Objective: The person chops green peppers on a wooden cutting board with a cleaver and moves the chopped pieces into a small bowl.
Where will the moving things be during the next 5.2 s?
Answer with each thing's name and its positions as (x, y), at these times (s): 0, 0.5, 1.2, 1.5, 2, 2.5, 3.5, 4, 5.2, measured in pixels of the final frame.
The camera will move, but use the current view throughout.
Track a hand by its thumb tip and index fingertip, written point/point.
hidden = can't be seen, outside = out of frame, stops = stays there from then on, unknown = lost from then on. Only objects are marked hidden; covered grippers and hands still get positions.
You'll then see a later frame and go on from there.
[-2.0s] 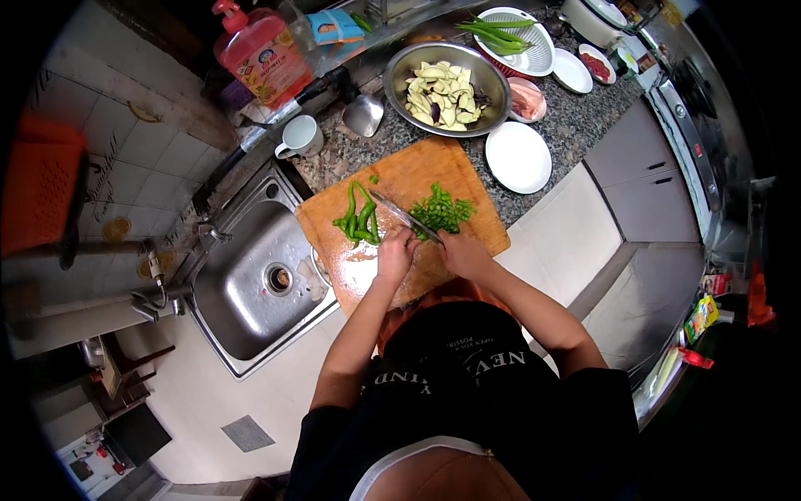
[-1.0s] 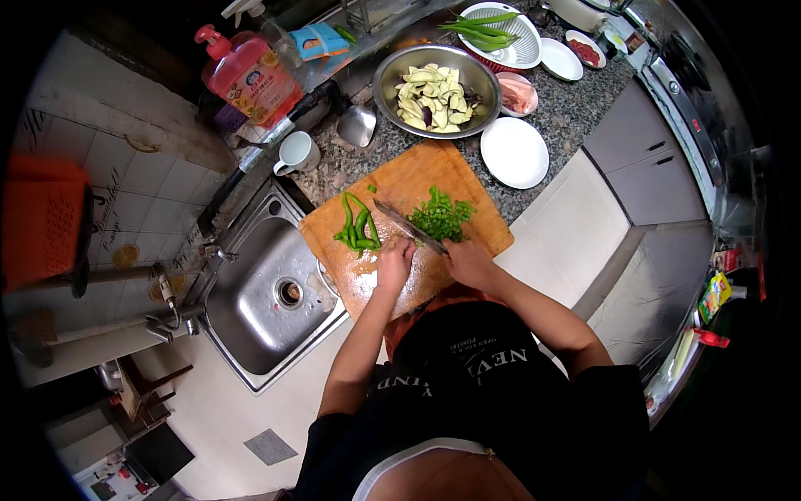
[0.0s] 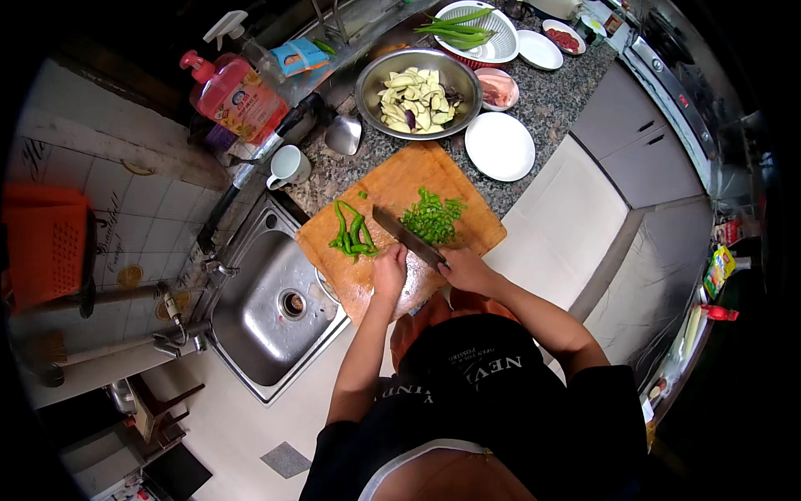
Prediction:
steel cleaver: (412, 239) (488, 226) (453, 232) (443, 235) (455, 224) (515, 166) (545, 152) (477, 205) (450, 244)
pile of chopped green pepper: (432, 218) (432, 218) (430, 211) (424, 212) (438, 194) (509, 135) (489, 146) stops
left hand: (401, 252)/(401, 250) (452, 255)/(404, 221) (452, 220)/(420, 193) (436, 211)/(418, 194) (450, 194)/(437, 179) (514, 140)/(508, 128) (454, 164)/(453, 162) (351, 207)/(343, 200) (414, 214)/(401, 199)
right hand: (443, 265)/(444, 259) (499, 253)/(498, 258) (470, 260)/(468, 263) (455, 263)/(458, 269) (468, 253)/(474, 260) (517, 192)/(519, 201) (552, 186)/(553, 190) (502, 237)/(499, 239) (464, 273)/(465, 276)

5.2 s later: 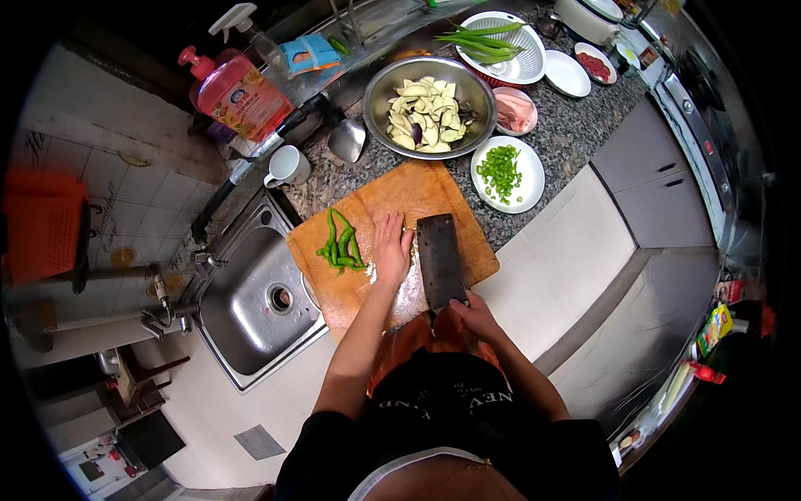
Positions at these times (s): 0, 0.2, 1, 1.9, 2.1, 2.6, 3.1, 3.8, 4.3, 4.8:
steel cleaver: (442, 268) (430, 264) (522, 216) (461, 234) (452, 240) (453, 243) (452, 246) (452, 243) (452, 243) (465, 240)
bunch of long green peppers: (338, 234) (338, 234) (338, 234) (336, 238) (342, 240) (331, 252) (348, 231) (312, 246) (373, 237) (419, 244)
left hand: (410, 232)/(399, 214) (406, 236)/(400, 220) (520, 176)/(520, 173) (334, 256)/(323, 251) (339, 260)/(332, 258) (289, 258)/(285, 250) (354, 240)/(346, 235) (311, 229)/(315, 228) (374, 241)/(374, 230) (428, 255)/(412, 232)
right hand: (451, 300)/(452, 302) (437, 298)/(438, 301) (521, 248)/(523, 252) (479, 270)/(481, 273) (470, 274)/(471, 277) (464, 277)/(466, 280) (461, 282)/(465, 286) (461, 277)/(464, 281) (464, 277)/(467, 281) (477, 271)/(479, 271)

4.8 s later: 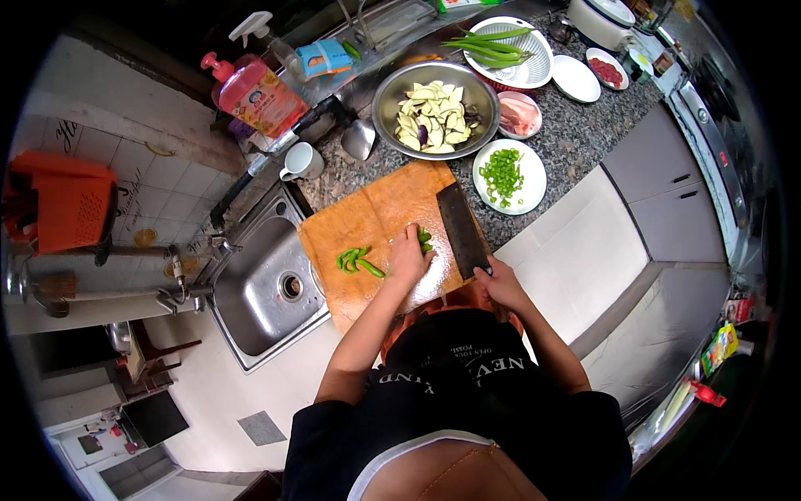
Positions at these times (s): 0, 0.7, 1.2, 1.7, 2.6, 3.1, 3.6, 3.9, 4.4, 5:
steel cleaver: (466, 238) (431, 239) (431, 247) (430, 246) (425, 245) (417, 236) (417, 241) (421, 248) (422, 247) (408, 244)
bunch of long green peppers: (422, 239) (416, 246) (416, 250) (417, 253) (416, 249) (412, 253) (413, 254) (411, 257) stops
left hand: (431, 250)/(417, 227) (423, 250)/(416, 241) (424, 249)/(420, 237) (424, 253)/(423, 237) (424, 249)/(420, 243) (419, 252)/(415, 248) (419, 252)/(414, 250) (417, 255)/(412, 254) stops
right hand: (475, 269)/(478, 269) (455, 269)/(460, 261) (471, 278)/(471, 274) (468, 279)/(466, 273) (466, 276)/(464, 266) (454, 267)/(452, 253) (455, 271)/(453, 259) (456, 278)/(456, 266) (451, 275)/(451, 263) (444, 273)/(444, 262)

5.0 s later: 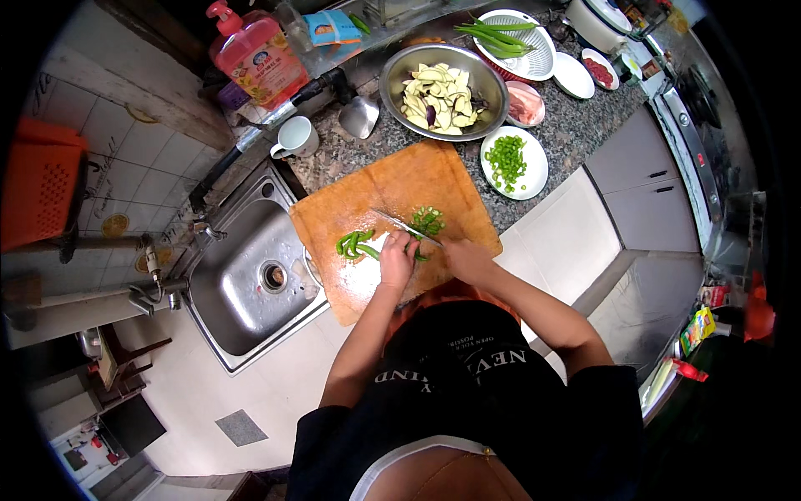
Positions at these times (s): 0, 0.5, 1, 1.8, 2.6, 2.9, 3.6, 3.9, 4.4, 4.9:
bunch of long green peppers: (414, 249) (414, 248) (413, 249) (414, 244) (416, 237) (417, 235) (416, 239) (417, 238) (419, 234) (421, 229)
left hand: (415, 243)/(411, 243) (416, 244)/(410, 242) (424, 257)/(409, 247) (418, 249)/(413, 246) (417, 249)/(412, 249) (418, 245)/(413, 244) (418, 253)/(413, 251) (415, 250)/(410, 250) (415, 248)/(411, 247) (416, 244)/(412, 243)

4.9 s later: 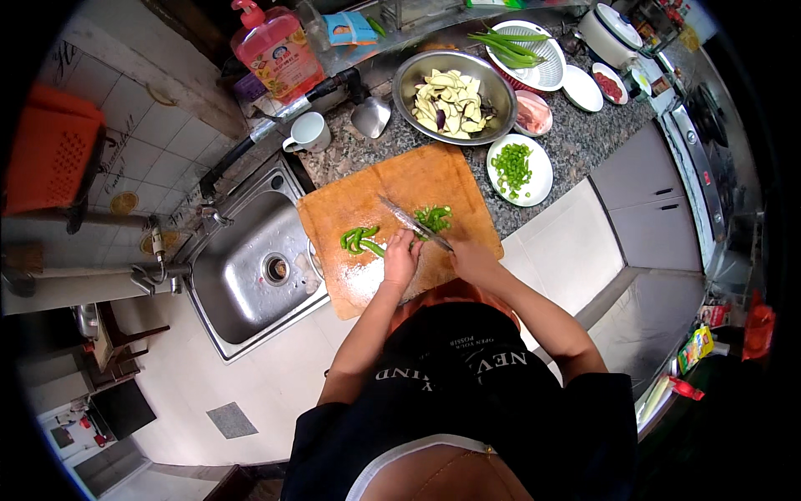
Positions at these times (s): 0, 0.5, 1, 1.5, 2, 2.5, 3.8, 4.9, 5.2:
bunch of short green peppers: (360, 239) (360, 239) (360, 239) (360, 239) (360, 239) (360, 239) (360, 239) (378, 241) (395, 243)
left hand: (419, 242)/(415, 241) (419, 250)/(415, 248) (418, 250)/(413, 249) (416, 252)/(412, 250) (417, 249)/(412, 246) (413, 247)/(412, 246) (413, 250)/(412, 249) (377, 250)/(371, 232) (395, 250)/(388, 240)

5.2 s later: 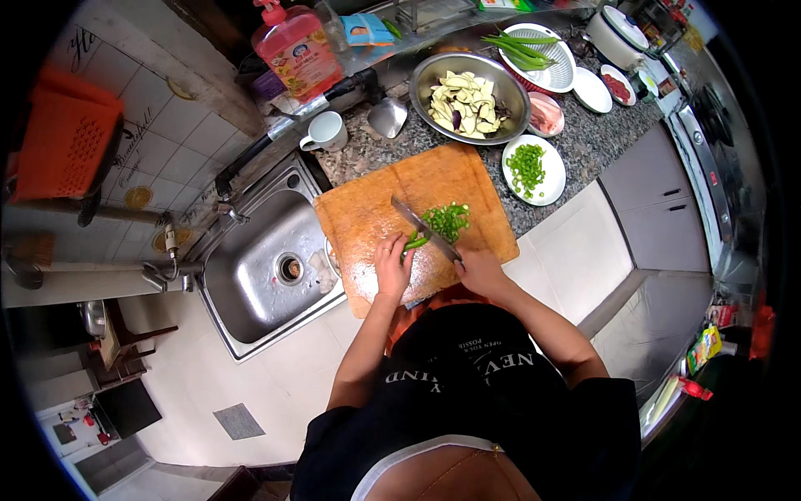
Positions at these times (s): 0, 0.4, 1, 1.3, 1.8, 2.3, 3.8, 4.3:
steel cleaver: (429, 233) (421, 234) (419, 238) (410, 232) (417, 238) (415, 236) (404, 238) (403, 237)
right hand: (457, 264)/(459, 254) (451, 266)/(451, 254) (451, 270)/(449, 255) (442, 260)/(439, 249) (449, 268)/(447, 259) (449, 267)/(449, 259) (440, 268)/(438, 259) (440, 265)/(435, 253)

